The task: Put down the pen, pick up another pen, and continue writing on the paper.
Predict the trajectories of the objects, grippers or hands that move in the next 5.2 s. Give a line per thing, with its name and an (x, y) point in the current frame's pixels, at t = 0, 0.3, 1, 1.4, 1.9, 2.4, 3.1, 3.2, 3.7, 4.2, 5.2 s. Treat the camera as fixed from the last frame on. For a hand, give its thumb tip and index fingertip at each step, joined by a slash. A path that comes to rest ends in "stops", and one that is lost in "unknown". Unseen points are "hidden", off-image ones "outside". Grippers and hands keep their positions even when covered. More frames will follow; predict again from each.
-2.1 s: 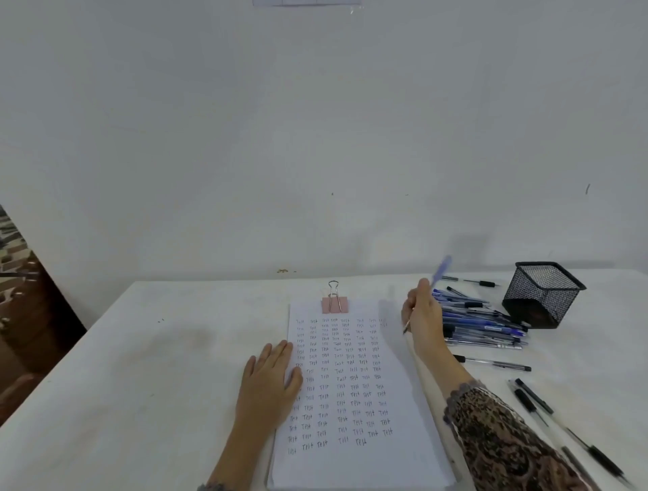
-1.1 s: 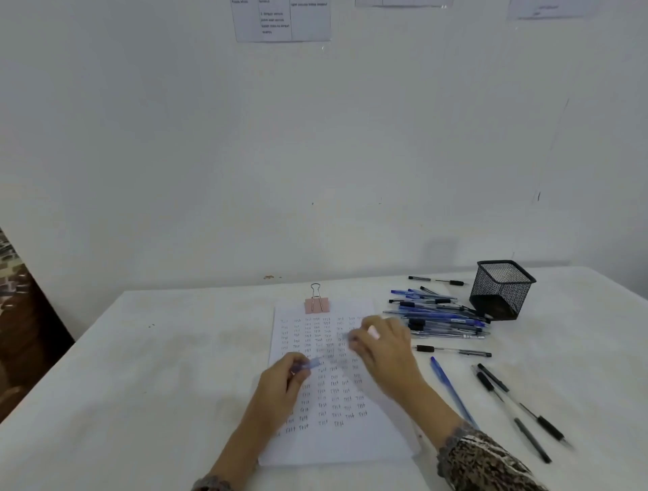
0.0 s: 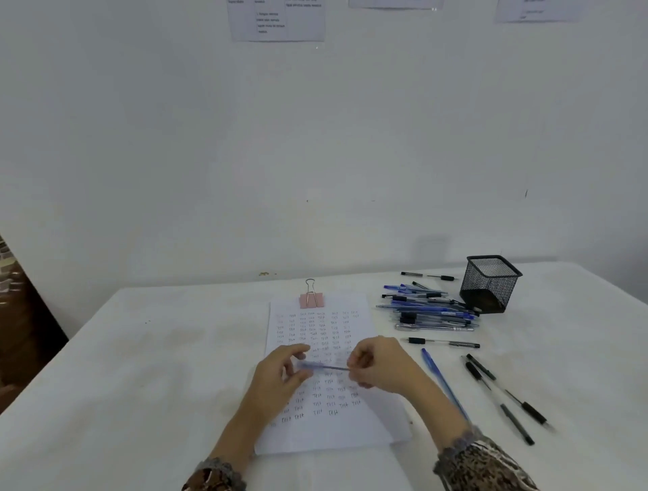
clear pen with light blue cap: (339, 368) (465, 363) (447, 375) stops
clear pen with black grip: (440, 342) (440, 342) (441, 343) (399, 255) (376, 333) (391, 327) (382, 295) (389, 298) (378, 295) stops
left hand: (306, 368)/(311, 349) (270, 353)/(262, 330) (274, 354)/(268, 334) (271, 359)/(268, 335) (273, 357)/(267, 334) stops
right hand: (353, 370)/(349, 366) (479, 365)/(476, 366) (414, 335)/(413, 331) (407, 281)/(420, 277) (397, 308)/(377, 309) (431, 305)/(405, 316) (357, 302)/(365, 299) (359, 309)/(376, 304) (357, 312)/(371, 307) (361, 310)/(373, 308) (363, 310)/(374, 310)

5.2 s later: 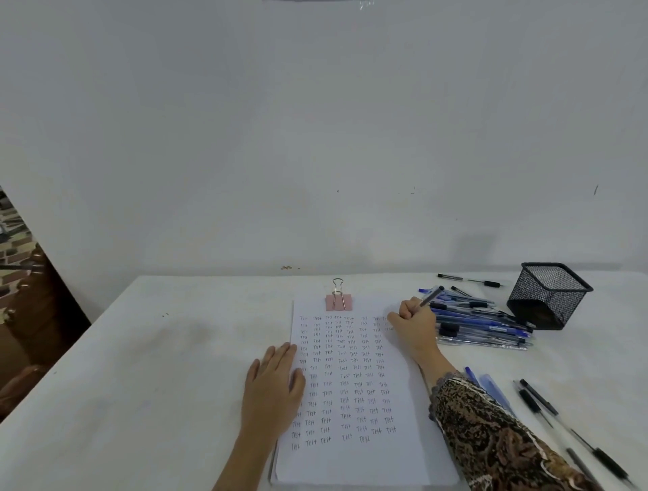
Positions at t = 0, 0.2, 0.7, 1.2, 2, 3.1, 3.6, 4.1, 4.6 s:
clear pen with black grip: (420, 304) (435, 308) (446, 350) (532, 387) (509, 430) stops
clear ballpoint pen with clear cap: hidden hidden hidden hidden (484, 345) (478, 344) (387, 357) (376, 365) (358, 352)
small bunch of blue and black pens: hidden hidden hidden hidden (546, 468) (529, 449) stops
left hand: (296, 364)/(291, 336) (298, 369)/(293, 339) (296, 367)/(290, 340) (295, 366)/(290, 339) (295, 366)/(290, 338) (292, 364)/(292, 342) (318, 373)/(322, 350) (329, 376)/(329, 366) (317, 369)/(325, 366)
right hand: (397, 317)/(411, 319) (413, 293)/(416, 315) (436, 319)/(422, 315) (526, 378)/(525, 365) (508, 407)/(503, 394) (462, 339)/(450, 330) (364, 344)/(360, 344) (337, 367)/(345, 359) (388, 330)/(380, 340)

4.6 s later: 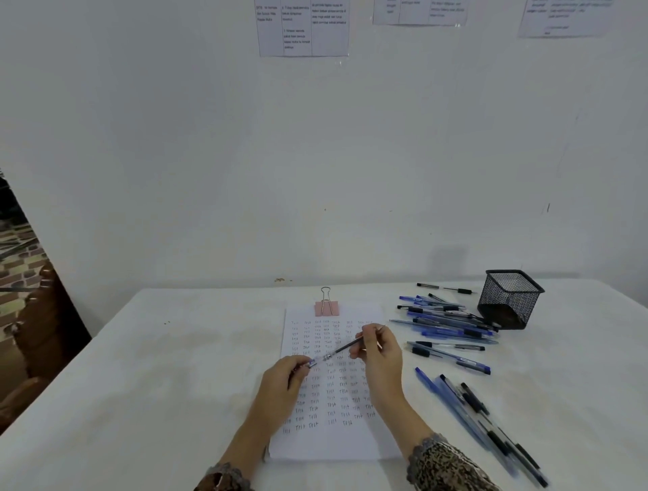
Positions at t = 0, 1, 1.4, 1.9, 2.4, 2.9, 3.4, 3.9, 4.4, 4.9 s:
clear ballpoint pen with clear cap: (342, 348) (385, 283) (410, 313) (402, 312) (404, 312) (404, 312) (405, 312) (367, 335) (344, 354) (375, 336)
left hand: (306, 364)/(313, 362) (300, 353)/(288, 331) (297, 360)/(292, 342) (296, 359)/(291, 336) (296, 359)/(292, 336) (296, 359)/(292, 335) (297, 358)/(292, 335) (298, 351)/(307, 345) (333, 365)/(323, 390) (323, 363)/(335, 376)
right hand: (368, 327)/(360, 336) (381, 306)/(378, 306) (380, 320)/(393, 318) (377, 325)/(391, 322) (378, 325)/(391, 324) (379, 323)/(392, 325) (380, 325)/(394, 325) (360, 313)/(364, 324) (341, 337)/(348, 344) (368, 325)/(365, 329)

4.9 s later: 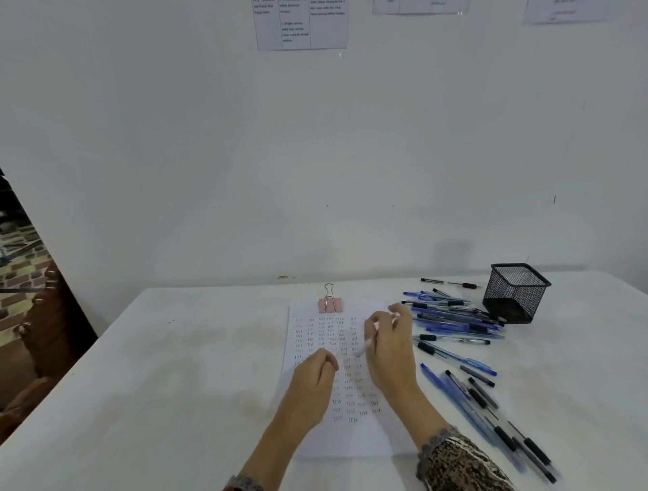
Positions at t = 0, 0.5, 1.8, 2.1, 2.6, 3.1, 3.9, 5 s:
clear ballpoint pen with clear cap: (380, 332) (370, 345) (474, 394) (472, 396) (470, 399) (472, 406) (475, 415) hidden
black grip ballpoint pen: (455, 363) (455, 363) (455, 363) (455, 363) (455, 363) (455, 363) (455, 362) (426, 359)
small bunch of blue and black pens: (485, 418) (485, 418) (477, 411) (473, 420) (469, 424) (468, 428) (482, 446) hidden
left hand: (327, 360)/(340, 372) (345, 372)/(345, 358) (301, 369)/(308, 356) (302, 371)/(311, 359) (302, 372)/(311, 361) (302, 370)/(310, 360) (289, 378)/(291, 357) (289, 377)/(292, 355)
right hand: (372, 321)/(369, 325) (365, 327)/(355, 352) (450, 398)/(473, 398) (456, 410)/(476, 407) (451, 393)/(474, 388) (430, 382)/(435, 368) (477, 376)/(481, 375) (472, 334)/(445, 333)

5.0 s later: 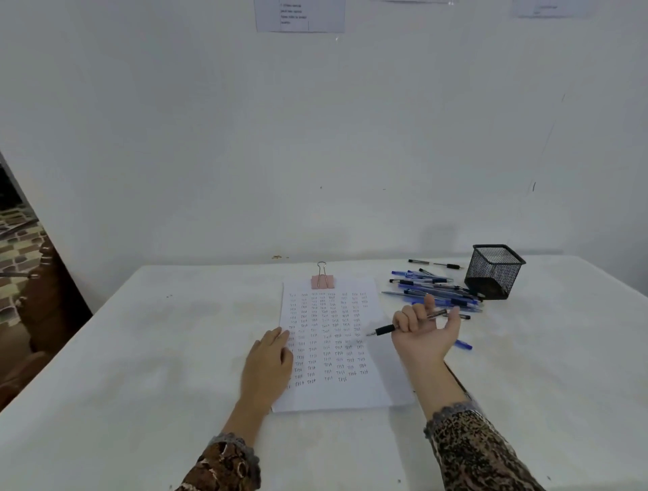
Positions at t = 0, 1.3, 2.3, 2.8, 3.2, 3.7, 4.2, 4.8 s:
black grip ballpoint pen: (410, 323) (398, 292) (392, 292) (395, 294) (392, 293) (390, 286) (369, 340) (485, 320)
right hand: (451, 301)/(428, 301) (371, 300)/(390, 292) (370, 299)/(383, 298) (371, 300)/(385, 299) (372, 298)/(384, 296) (397, 268)/(381, 274) (389, 321)/(383, 314) (487, 323)/(484, 314)

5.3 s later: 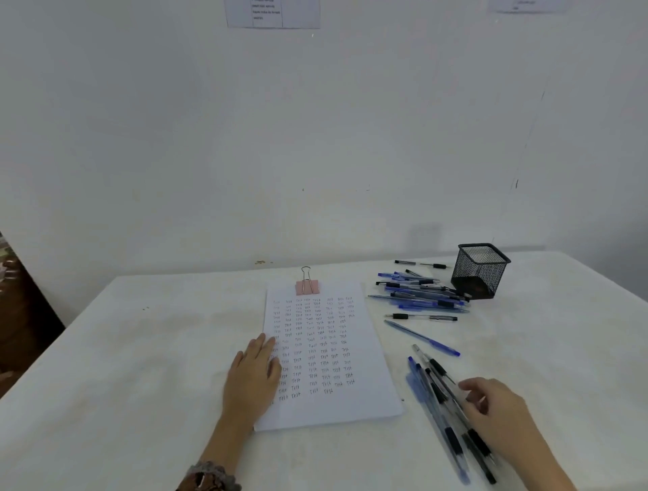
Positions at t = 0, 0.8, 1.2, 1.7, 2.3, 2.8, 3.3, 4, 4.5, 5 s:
blue ballpoint pen: (423, 338) (427, 305) (388, 326) (389, 314) (378, 295) (375, 298) (375, 297) (378, 298) (389, 297) (380, 334)
right hand: (467, 406)/(458, 393) (443, 273)/(435, 281) (424, 308)/(408, 310) (410, 290)/(397, 283) (357, 295)/(363, 291) (355, 310)/(370, 303) (358, 308)/(369, 306) (360, 308)/(372, 305) (377, 281)/(378, 299) (399, 311)/(382, 310)

